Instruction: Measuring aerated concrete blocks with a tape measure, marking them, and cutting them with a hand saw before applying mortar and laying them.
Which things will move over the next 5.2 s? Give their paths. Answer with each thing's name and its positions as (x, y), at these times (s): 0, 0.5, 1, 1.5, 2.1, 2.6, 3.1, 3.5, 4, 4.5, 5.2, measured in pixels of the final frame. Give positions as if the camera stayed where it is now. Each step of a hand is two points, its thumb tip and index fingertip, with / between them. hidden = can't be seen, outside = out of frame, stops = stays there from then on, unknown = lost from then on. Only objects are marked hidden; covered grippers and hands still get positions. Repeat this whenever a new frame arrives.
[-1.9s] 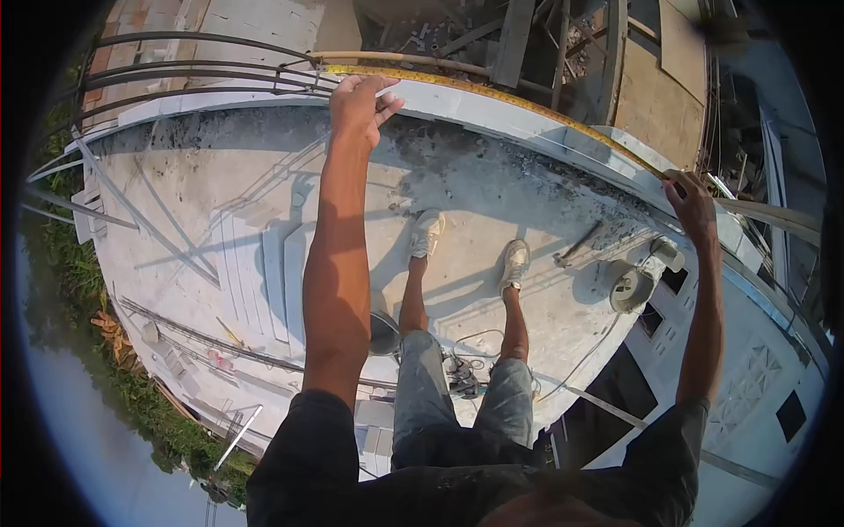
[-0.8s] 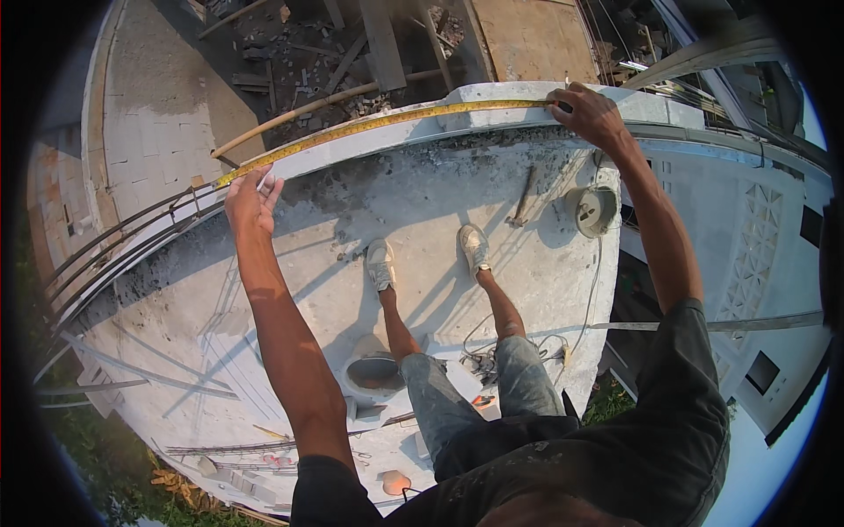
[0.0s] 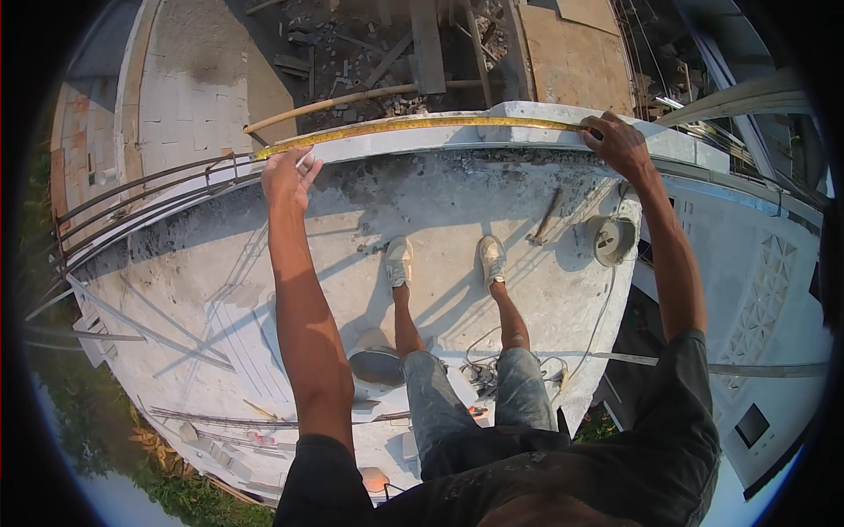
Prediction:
orange and black tape measure with yellow blade: (592, 130) (603, 131) (550, 304) (390, 302) (335, 367) (262, 399) (270, 394) (268, 378) (272, 379) (272, 379) (283, 384)
left hand: (299, 147)/(297, 147) (305, 141)/(295, 141) (366, 370)/(369, 364) (456, 392)/(451, 384) (441, 388)/(461, 369) (417, 403)/(427, 381) (360, 379)/(394, 364) (367, 380)/(402, 365) (377, 377)/(411, 363) (377, 377)/(410, 365) (372, 381)/(399, 369)
right hand: (586, 133)/(587, 126) (599, 128)/(599, 119) (543, 300)/(537, 284) (388, 315)/(385, 295) (333, 383)/(334, 366) (267, 401)/(261, 399) (271, 394)/(271, 394) (271, 378)/(271, 379) (273, 380)/(274, 380) (274, 380)/(274, 380) (286, 386)/(287, 383)

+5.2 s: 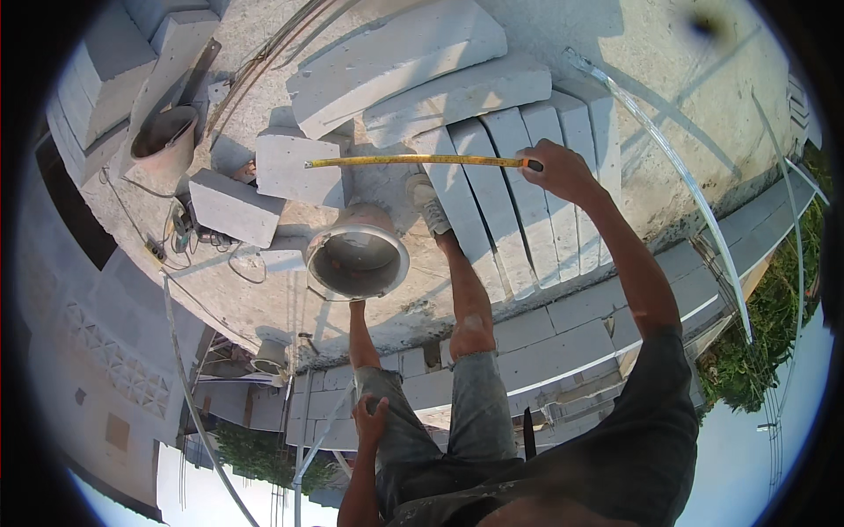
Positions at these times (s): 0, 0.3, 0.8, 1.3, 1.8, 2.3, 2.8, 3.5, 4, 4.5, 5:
orange and black tape measure with yellow blade: (533, 165) (410, 366) (341, 410) (426, 441) (411, 448) (396, 454) (310, 418) (313, 429) (309, 430) (325, 422) (366, 462)
long pale aerated concrete block: (396, 63) (396, 63) (396, 63) (396, 63) (368, 53) (289, 80) (573, 262) (501, 293) (515, 260) (533, 284) (533, 284)
left hand: (387, 401)/(368, 393) (369, 354)/(382, 335) (319, 393)/(330, 379) (419, 428)/(423, 425) (421, 414)/(427, 410) (382, 441)/(386, 436) (302, 407)/(303, 396) (310, 419)/(309, 409) (308, 419)/(302, 404) (328, 409)/(321, 393) (372, 469)/(374, 443)
right hand: (525, 170)/(522, 157) (404, 372)/(405, 335) (376, 322)/(344, 285) (374, 121)/(329, 96) (388, 67)/(354, 34) (366, 86)/(346, 26) (561, 305)/(631, 285) (530, 312)/(517, 299) (543, 277)/(518, 267) (510, 312)/(505, 296) (355, 471)/(368, 448)

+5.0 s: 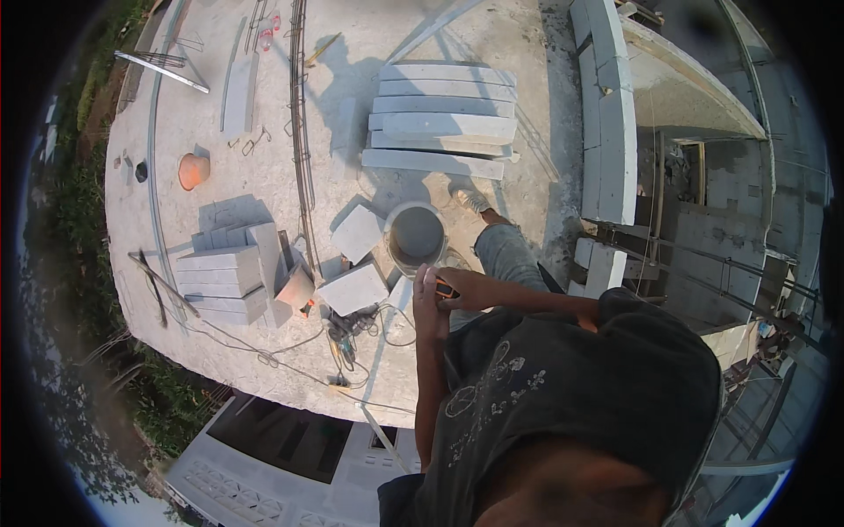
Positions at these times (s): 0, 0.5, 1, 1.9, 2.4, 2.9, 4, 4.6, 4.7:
orange and black tape measure with yellow blade: (444, 290) (526, 227) (522, 139) (529, 137) (527, 139) (498, 242) (539, 199) hidden hidden
left hand: (434, 278)/(430, 264) (413, 204)/(416, 199) (497, 262)/(482, 256) (491, 300)/(480, 296) unknown
right hand: (443, 307)/(432, 274) (523, 237)/(518, 217) (524, 147)/(518, 135) (529, 143)/(525, 133) (528, 144)/(524, 135) (498, 248)/(490, 234) (544, 212)/(536, 197) (512, 243)/(499, 223) (509, 248)/(496, 227)

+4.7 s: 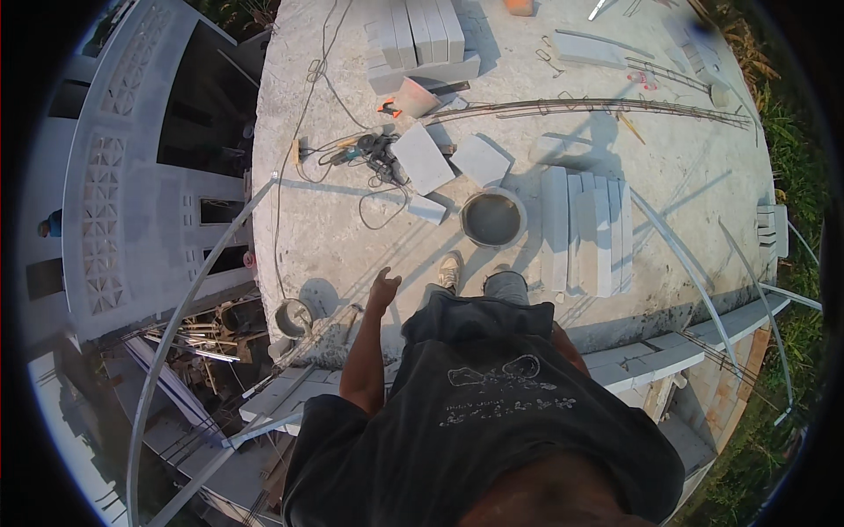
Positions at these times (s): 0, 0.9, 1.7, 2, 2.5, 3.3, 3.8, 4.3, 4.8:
orange and black tape measure with yellow blade: hidden (337, 264) (371, 140) (392, 108) (418, 53) hidden hidden (409, 36) (409, 36)
hand saw with orange handle: (392, 107) (392, 107) (392, 107) (392, 107) (392, 107) (408, 110) (377, 80) (307, 96) (389, 145)
left hand: (405, 278)/(392, 270) (322, 243)/(337, 247) (312, 206)/(301, 205) (310, 194)/(304, 199) (293, 177)/(283, 174) (272, 166)/(263, 155) (278, 167)/(270, 158) (294, 101)/(308, 114) (359, 134)/(372, 155)
right hand: (533, 310)/(543, 295) (448, 238)/(454, 229) (371, 157)/(374, 137) (390, 115)/(398, 112) (414, 64)/(436, 57) (399, 124)/(401, 116) (361, 100)/(364, 88) (286, 111)/(291, 99) (340, 168)/(346, 154)

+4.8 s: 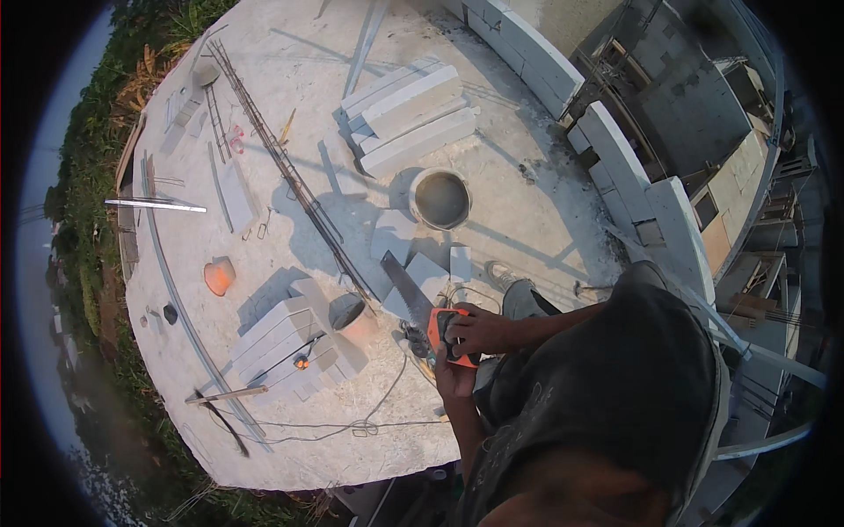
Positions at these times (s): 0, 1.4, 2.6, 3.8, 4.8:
long pale aerated concrete block: (413, 103) (413, 103) (416, 112) (429, 100) (432, 97)
hand saw with orange handle: (429, 314) (615, 108) (529, 91) (520, 90) (510, 73)
left hand: (430, 347)/(444, 326) (513, 253)/(507, 253) (438, 96)/(434, 68) (469, 85)/(466, 62) (470, 84)/(465, 63)
right hand: (471, 349)/(456, 349) (615, 142)/(618, 153) (542, 119)/(547, 124) (523, 117)/(526, 110) (509, 100)/(511, 95)

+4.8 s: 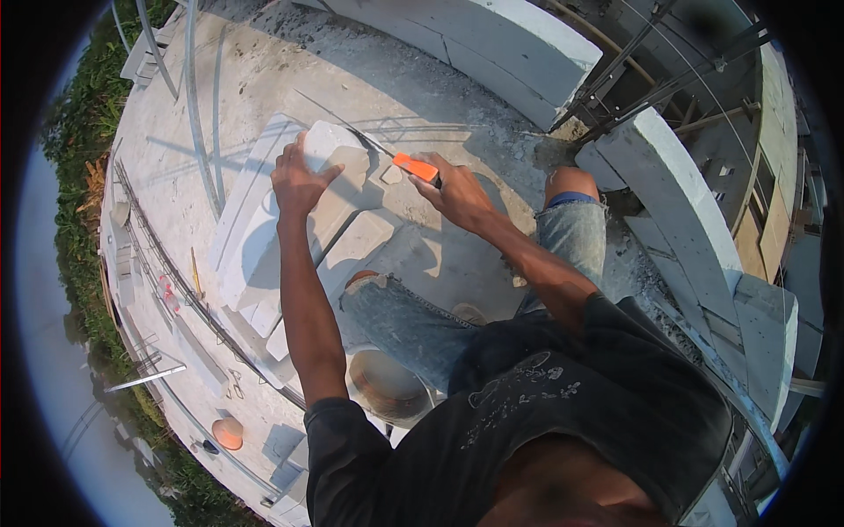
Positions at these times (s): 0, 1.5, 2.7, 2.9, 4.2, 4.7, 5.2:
long pale aerated concrete block: (306, 200) (280, 216) (292, 289) (234, 292) (259, 235) (249, 269) (262, 265)
hand saw with orange handle: (385, 153) (426, 200) (392, 200) (392, 200) (453, 152) (465, 159) (384, 192)
left hand: (338, 169)/(305, 134) (339, 167)/(302, 135) (272, 320)/(287, 314) (217, 321)/(226, 312) (309, 206)/(279, 167) (299, 176)/(279, 159) (315, 134)/(293, 131)
right hand: (426, 193)/(429, 170) (460, 230)/(463, 205) (374, 197)/(379, 180) (338, 176)/(345, 146) (490, 216)/(486, 203) (484, 213)/(495, 197) (478, 249)/(480, 211)

